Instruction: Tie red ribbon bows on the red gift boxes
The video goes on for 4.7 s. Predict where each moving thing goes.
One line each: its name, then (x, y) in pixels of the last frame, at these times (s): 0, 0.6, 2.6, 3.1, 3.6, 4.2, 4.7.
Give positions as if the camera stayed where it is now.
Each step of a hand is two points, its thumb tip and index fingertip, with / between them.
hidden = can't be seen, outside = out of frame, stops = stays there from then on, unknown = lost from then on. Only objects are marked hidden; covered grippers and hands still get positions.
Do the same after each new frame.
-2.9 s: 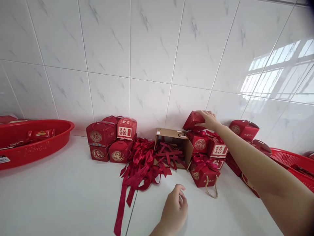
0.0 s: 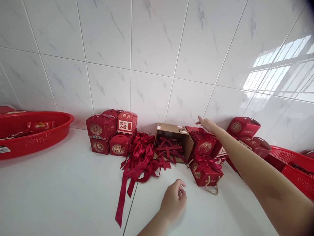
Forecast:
red gift box with dark red cord handle: (121, 145) (121, 145) (122, 146) outside outside outside outside
red satin ribbon: (122, 193) (122, 193) hidden outside outside outside outside
left hand: (183, 193)/(186, 189) (167, 194)/(167, 182) (127, 148)/(114, 138) outside/(176, 200) outside (205, 224)/(202, 229) (203, 225)/(197, 212)

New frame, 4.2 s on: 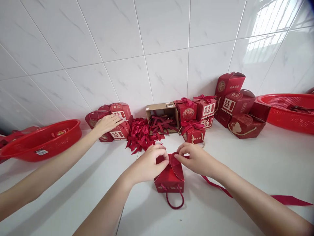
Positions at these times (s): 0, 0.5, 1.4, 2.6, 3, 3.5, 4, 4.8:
red gift box with dark red cord handle: (169, 174) (169, 174) (179, 173) (179, 198) stops
red satin ribbon: (223, 189) (201, 174) (201, 179) (189, 162) (187, 176) (188, 180) (186, 183) (176, 181)
left hand: (168, 161)/(168, 165) (164, 161)/(163, 156) (162, 158)/(169, 148) (163, 148)/(161, 152) (167, 169)/(157, 179) (161, 186)/(148, 201) (153, 222)/outside (118, 179)/(125, 169)
right hand: (175, 155)/(180, 163) (180, 147)/(179, 151) (176, 157)/(181, 164) (195, 160)/(196, 163) (191, 176)/(202, 184) (202, 183)/(214, 185) (210, 207)/(215, 222) (225, 170)/(221, 170)

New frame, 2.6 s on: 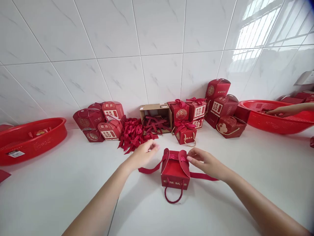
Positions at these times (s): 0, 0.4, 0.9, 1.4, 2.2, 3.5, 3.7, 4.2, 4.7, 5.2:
red satin ribbon: (183, 159) (180, 172) (181, 176) (180, 178) (170, 177) (178, 176) (181, 179) (173, 136) (169, 162) (166, 156)
left hand: (158, 146)/(155, 151) (162, 165)/(152, 176) (155, 183)/(142, 198) (147, 218)/(144, 235) (111, 178)/(118, 167) (147, 137)/(156, 128) (144, 133)/(156, 129) (169, 148)/(153, 109) (164, 156)/(159, 124) (172, 159)/(165, 129)
right hand: (187, 156)/(188, 160) (184, 172)/(193, 179) (194, 177)/(205, 180) (201, 199)/(205, 212) (214, 164)/(210, 165) (197, 121)/(196, 125) (200, 118)/(200, 124) (180, 135)/(177, 137) (181, 160)/(168, 157) (174, 166)/(163, 154)

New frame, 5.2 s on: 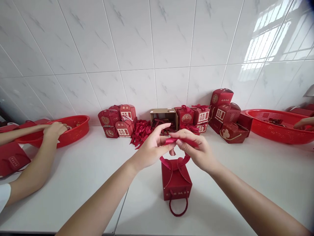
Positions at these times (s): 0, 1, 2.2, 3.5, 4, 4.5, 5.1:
red gift box with dark red cord handle: (176, 180) (176, 180) (176, 180) (184, 183) (179, 180) (176, 182) (176, 183)
red satin ribbon: (172, 142) (175, 163) (175, 171) (181, 168) (176, 172) stops
left hand: (176, 143)/(172, 125) (135, 159)/(136, 152) (168, 171)/(156, 179) (174, 169)/(182, 175) (162, 166)/(163, 170) (166, 165)/(161, 171) (163, 168)/(160, 172)
right hand: (177, 145)/(171, 136) (214, 159)/(211, 161) (191, 172)/(201, 172) (183, 176)/(188, 174) (192, 174)/(195, 175) (190, 177)/(194, 177) (193, 180)/(193, 177)

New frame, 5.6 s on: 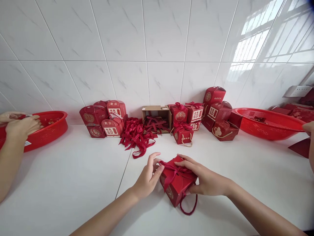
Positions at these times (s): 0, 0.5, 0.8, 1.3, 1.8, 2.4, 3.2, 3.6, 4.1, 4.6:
red gift box with dark red cord handle: (178, 181) (214, 141) (194, 132) (191, 132) (199, 129) (199, 128) (198, 126) (196, 129) stops
red satin ribbon: (176, 170) (213, 133) (193, 126) (192, 127) (198, 126) stops
red satin ribbon: hidden hidden hidden hidden hidden hidden hidden hidden (137, 144) (159, 152)
left hand: (162, 165)/(161, 157) (164, 167)/(163, 160) (163, 167)/(162, 160) (173, 144)/(166, 134) (180, 139)/(177, 134) (180, 141)/(177, 134) (178, 140)/(177, 136) (170, 150)/(171, 138) (145, 149)/(146, 152) (163, 156)/(163, 150)
right hand: (190, 194)/(175, 163) (217, 145)/(215, 134) (196, 134)/(200, 123) (207, 123)/(206, 123) (205, 120)/(196, 123) unknown

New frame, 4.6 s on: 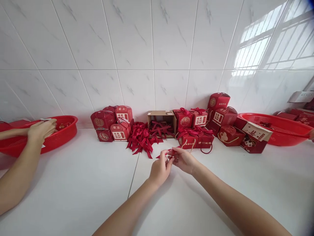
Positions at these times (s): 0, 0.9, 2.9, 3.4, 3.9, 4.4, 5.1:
red satin ribbon: (168, 156) (164, 161) (233, 141) (214, 158) (208, 157) (206, 157) (204, 157)
red gift box with white label and red cord: (120, 132) (120, 132) (150, 142) (169, 161) stops
left hand: (173, 160)/(172, 154) (162, 147)/(162, 151) (144, 140)/(136, 130) (179, 156)/(169, 154) (167, 157)/(174, 153) (167, 155)/(169, 164) (167, 155)/(171, 163)
right hand: (172, 145)/(169, 149) (162, 145)/(160, 147) (237, 111)/(236, 112) (198, 139)/(198, 143) (197, 144)/(202, 150) (198, 145)/(204, 150) (194, 146)/(197, 150)

